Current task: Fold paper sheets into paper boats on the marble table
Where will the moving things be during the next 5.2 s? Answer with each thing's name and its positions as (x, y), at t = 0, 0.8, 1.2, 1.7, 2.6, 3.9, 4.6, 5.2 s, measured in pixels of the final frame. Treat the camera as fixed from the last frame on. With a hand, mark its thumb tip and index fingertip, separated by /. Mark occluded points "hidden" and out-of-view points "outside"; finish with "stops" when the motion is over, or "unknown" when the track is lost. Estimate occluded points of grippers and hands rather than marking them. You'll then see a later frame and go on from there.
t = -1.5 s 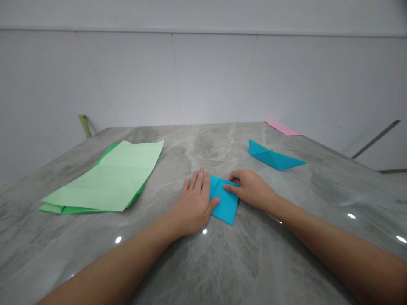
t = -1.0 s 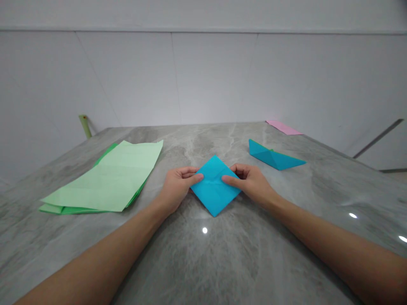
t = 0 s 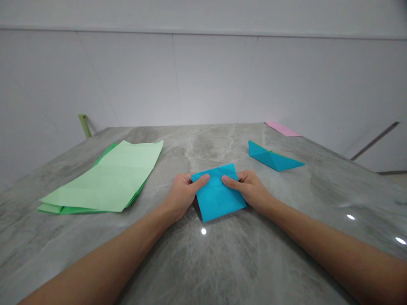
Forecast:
folded blue paper square: (219, 192) (217, 214) (213, 215) (211, 235) (212, 189) (216, 189) (215, 197) (215, 198)
left hand: (211, 177)/(209, 186) (215, 189)/(198, 203) (213, 184)/(195, 199) (217, 195)/(195, 206) (208, 176)/(206, 184) (208, 175)/(204, 165) (209, 178)/(211, 166) (209, 179)/(212, 167)
right hand: (221, 179)/(231, 192) (216, 192)/(236, 202) (218, 192)/(239, 203) (219, 211)/(241, 215) (222, 177)/(227, 185) (225, 173)/(228, 177) (224, 178)/(220, 171) (224, 178)/(220, 172)

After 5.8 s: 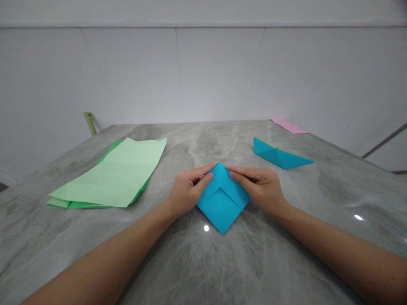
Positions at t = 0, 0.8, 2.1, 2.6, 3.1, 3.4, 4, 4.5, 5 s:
folded blue paper square: (222, 197) (223, 200) (221, 212) (223, 221) (221, 223) (220, 226) (222, 217) stops
left hand: (213, 176)/(217, 164) (214, 177)/(221, 168) (217, 178)/(214, 185) (219, 181)/(219, 184) (222, 184)/(218, 184) (223, 185)/(210, 178) (219, 182)/(218, 182) stops
right hand: (231, 175)/(224, 169) (230, 175)/(224, 169) (225, 182)/(218, 178) (220, 184)/(224, 194) (222, 187)/(227, 198) (222, 186)/(227, 194) (224, 181)/(223, 185) (225, 181)/(227, 187) (224, 183)/(225, 184)

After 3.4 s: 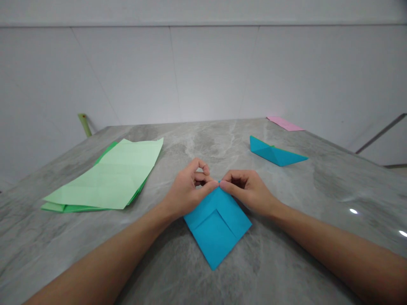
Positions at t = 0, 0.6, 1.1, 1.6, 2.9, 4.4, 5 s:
folded blue paper square: (217, 225) (219, 215) (219, 216) (219, 216) (217, 186) (223, 209) (222, 206)
left hand: (219, 184)/(206, 177) (216, 181)/(215, 181) (215, 182)/(217, 182) (215, 181)/(215, 181) (205, 178)/(204, 167) (220, 211)/(219, 212) (224, 217)/(223, 218)
right hand: (218, 185)/(224, 193) (221, 180)/(220, 184) (222, 180)/(224, 186) (221, 181)/(222, 182) (219, 183)/(220, 185) (227, 210)/(225, 210) (223, 210)/(223, 210)

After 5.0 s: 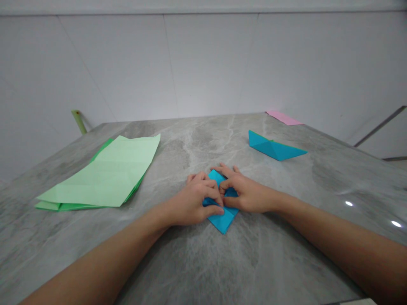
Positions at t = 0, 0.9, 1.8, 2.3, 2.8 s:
left hand: (222, 212)/(221, 213) (221, 206)/(218, 207) (221, 207)/(219, 205) (223, 206)/(222, 205) (229, 210)/(225, 218)
right hand: (221, 205)/(221, 205) (217, 199)/(218, 200) (222, 224)/(205, 174) (224, 224)/(211, 166) (230, 219)/(217, 162)

